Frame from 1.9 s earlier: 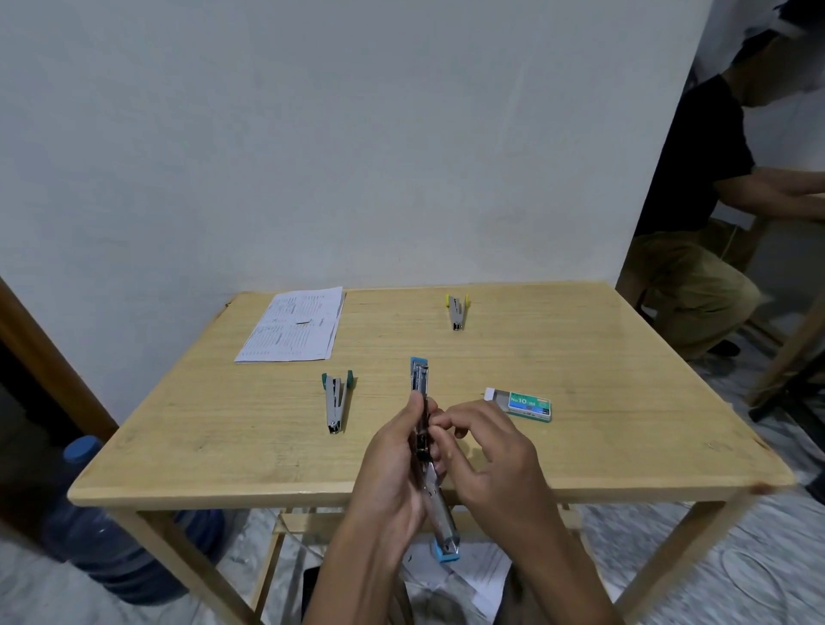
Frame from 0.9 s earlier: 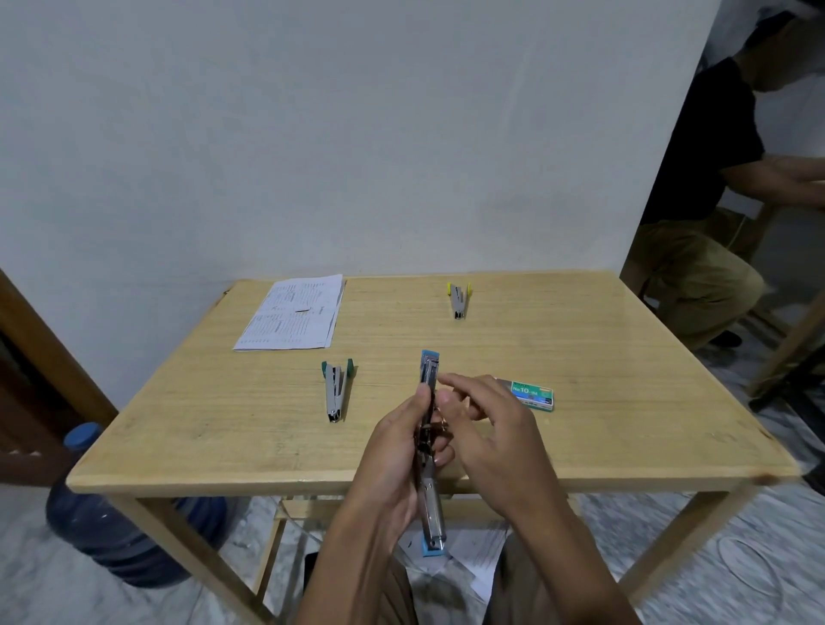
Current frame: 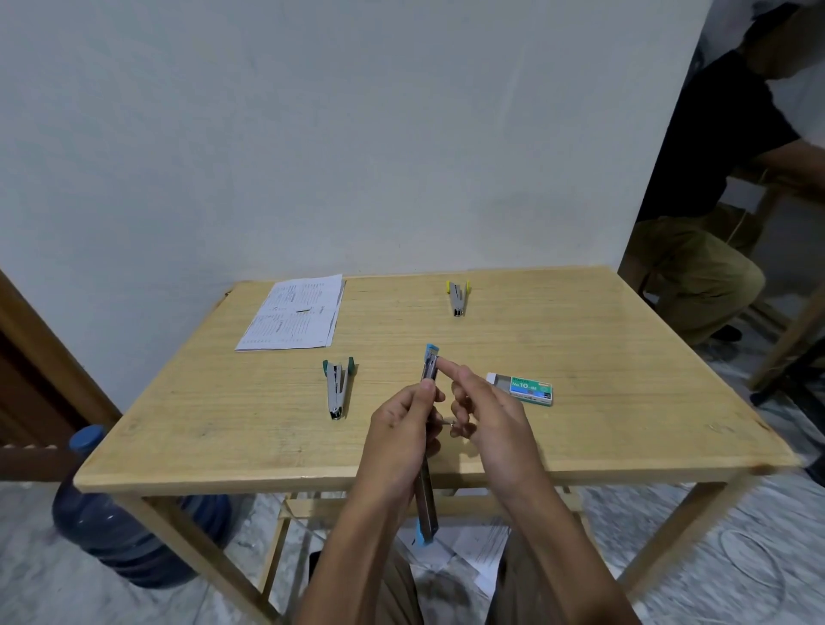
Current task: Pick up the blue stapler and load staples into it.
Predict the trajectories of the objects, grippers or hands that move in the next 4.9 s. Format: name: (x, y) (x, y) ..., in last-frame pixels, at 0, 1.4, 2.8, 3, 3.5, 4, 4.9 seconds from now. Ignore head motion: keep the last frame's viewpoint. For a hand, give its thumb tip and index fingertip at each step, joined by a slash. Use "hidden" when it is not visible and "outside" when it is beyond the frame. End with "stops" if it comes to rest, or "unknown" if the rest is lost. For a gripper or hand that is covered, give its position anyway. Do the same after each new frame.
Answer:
blue stapler: (425, 445) (413, 449) (451, 380) (461, 374) (400, 424) stops
left hand: (431, 379)/(450, 403) (422, 386)/(449, 399) (439, 383)/(450, 384) (451, 383)/(448, 387) (413, 383)/(437, 378) (409, 379)/(429, 371) (408, 380)/(428, 371)
right hand: (454, 366)/(428, 358) (464, 369)/(426, 389) (461, 383)/(424, 373) (456, 392)/(437, 386) (471, 341)/(453, 362) (471, 343)/(460, 355) (496, 378)/(487, 379)

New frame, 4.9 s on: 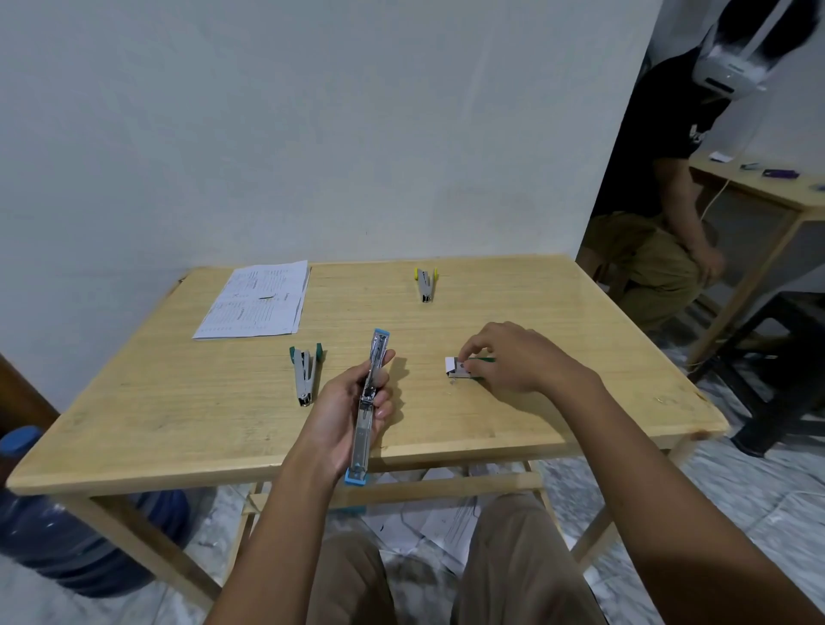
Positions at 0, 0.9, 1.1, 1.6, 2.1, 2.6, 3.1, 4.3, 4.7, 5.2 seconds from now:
strip of staples: hidden hidden hidden (462, 353) (404, 356) (384, 362) (380, 363) hidden hidden hidden
left hand: (379, 364)/(399, 355) (378, 363)/(399, 356) (379, 362)/(400, 355) (379, 364)/(399, 357) (383, 362)/(402, 365) (382, 362)/(387, 382) (384, 361)/(387, 381) (380, 366)/(387, 377) stops
right hand: (465, 360)/(457, 361) (457, 363)/(457, 366) (454, 364)/(448, 365) (461, 347)/(463, 352) (406, 351)/(407, 354) (385, 361)/(385, 359) (384, 361)/(383, 358) (401, 363)/(392, 360) (400, 371)/(375, 370) (402, 373)/(387, 370)

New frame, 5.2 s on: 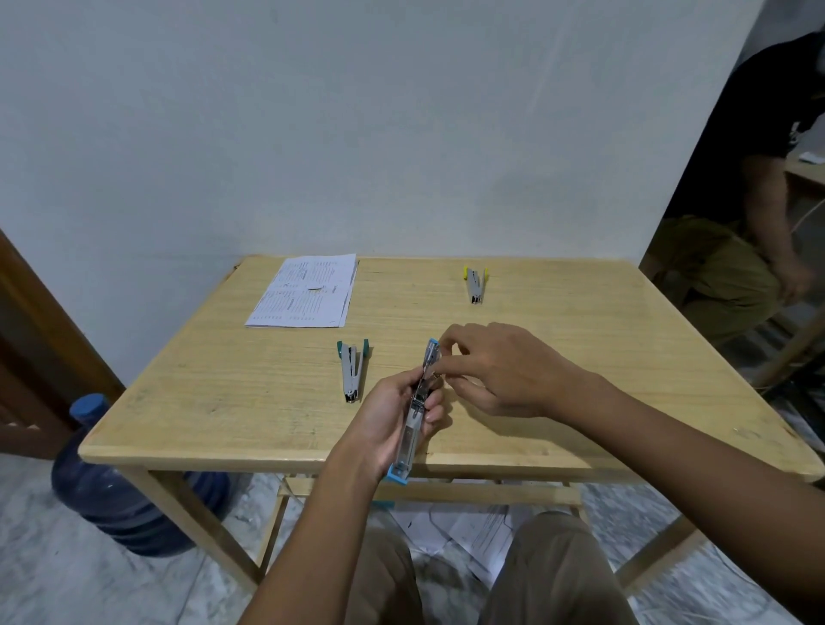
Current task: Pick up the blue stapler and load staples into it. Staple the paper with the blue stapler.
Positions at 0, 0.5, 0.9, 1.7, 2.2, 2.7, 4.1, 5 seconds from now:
blue stapler: (416, 407) (418, 407) (417, 408) (416, 408) (412, 407) (438, 371) (451, 320) (482, 294)
printed white paper: (305, 291) (305, 291) (305, 291) (305, 291) (305, 291) (305, 291) (315, 291) (391, 259)
left hand: (430, 369)/(440, 381) (430, 370)/(441, 383) (431, 370)/(453, 373) (430, 366)/(441, 383) (420, 364)/(432, 364) (436, 370)/(457, 356) (310, 304)/(267, 305) (338, 268)/(341, 258)
right hand: (451, 378)/(435, 373) (454, 362)/(436, 361) (454, 351)/(440, 343) (435, 367)/(432, 362) (406, 492)/(404, 439) (443, 343)/(451, 328) (435, 280)/(429, 297) (441, 272)/(453, 279)

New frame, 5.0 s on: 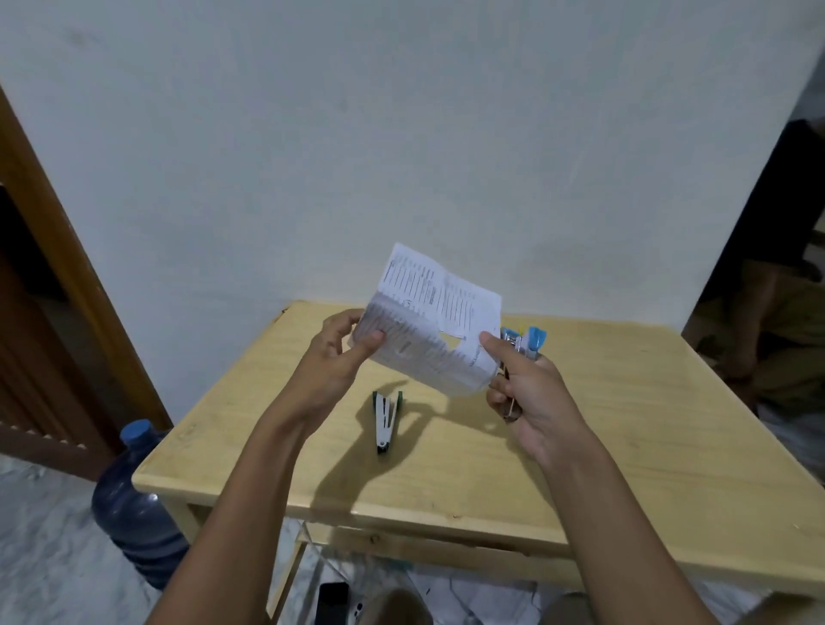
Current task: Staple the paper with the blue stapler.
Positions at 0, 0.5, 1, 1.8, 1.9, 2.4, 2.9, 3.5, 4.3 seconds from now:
blue stapler: (520, 361) (491, 412) (553, 410) (530, 439) (513, 480) (492, 489) (489, 489) (485, 495) (495, 490)
printed white paper: (432, 320) (422, 348) (450, 365) (444, 361) (441, 359) (439, 368) (428, 370) (429, 372) (448, 385)
left hand: (383, 327)/(386, 317) (417, 347)/(423, 338) (431, 364)/(442, 355) (461, 420)/(463, 407) (459, 418)/(460, 409) (458, 422)/(462, 427) (458, 428)/(459, 429) (452, 427)/(447, 420) (460, 436)/(461, 427)
right hand: (479, 336)/(491, 344) (446, 399)/(475, 369) (504, 391)/(516, 406) (487, 417)/(487, 432) (481, 423)/(485, 448) (476, 424)/(467, 451) (470, 436)/(458, 440) (470, 443)/(459, 453) (485, 436)/(460, 432)

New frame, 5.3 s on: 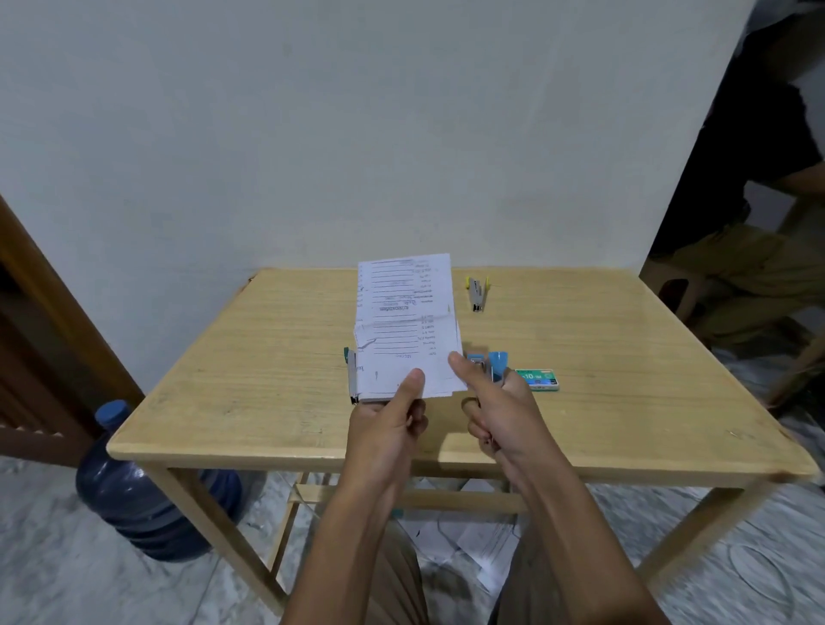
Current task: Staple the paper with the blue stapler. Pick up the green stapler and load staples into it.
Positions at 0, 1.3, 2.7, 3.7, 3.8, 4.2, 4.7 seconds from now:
blue stapler: (490, 369) (422, 306) (428, 291) stops
green stapler: (351, 374) (351, 374) (377, 360) (489, 370) (482, 368) (447, 414) (444, 403)
printed white paper: (407, 325) (313, 293) stops
left hand: (424, 374)/(423, 364) (323, 320)/(320, 330) (363, 312)/(369, 341) (421, 358)/(430, 375) (416, 383)/(426, 390) (443, 364)/(463, 395) (442, 359)/(455, 394)
right hand: (453, 351)/(450, 364) (425, 310)/(431, 316) (387, 339)/(393, 359) (514, 312)/(505, 328) (520, 308)/(510, 323) (456, 329)/(451, 328) (448, 343)/(438, 329)

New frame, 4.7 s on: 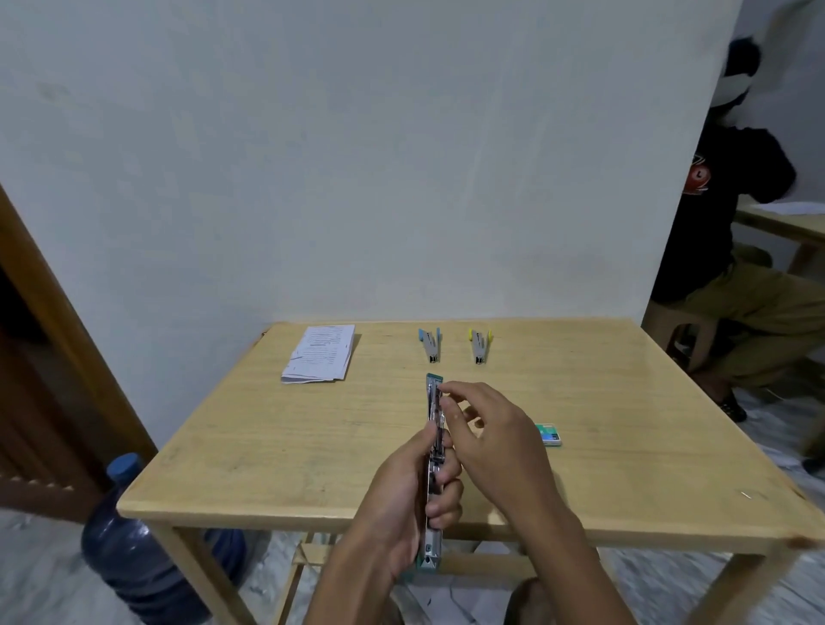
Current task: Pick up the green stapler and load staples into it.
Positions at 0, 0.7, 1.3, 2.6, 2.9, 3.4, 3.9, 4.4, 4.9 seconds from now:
green stapler: (433, 466) (428, 473) (419, 464) (441, 422) (438, 398) (418, 445) stops
left hand: (439, 418)/(452, 453) (432, 426)/(448, 453) (421, 421)/(436, 448) (436, 426)/(436, 436) (435, 403)/(433, 429) (431, 409)/(437, 426) (422, 408)/(427, 423) stops
right hand: (444, 401)/(435, 387) (444, 431)/(442, 433) (437, 464)/(437, 461) (467, 410)/(436, 403) (465, 421)/(451, 408) (549, 414)/(529, 397) (493, 433)/(460, 405) (519, 420)/(508, 425) (501, 416)/(502, 427)

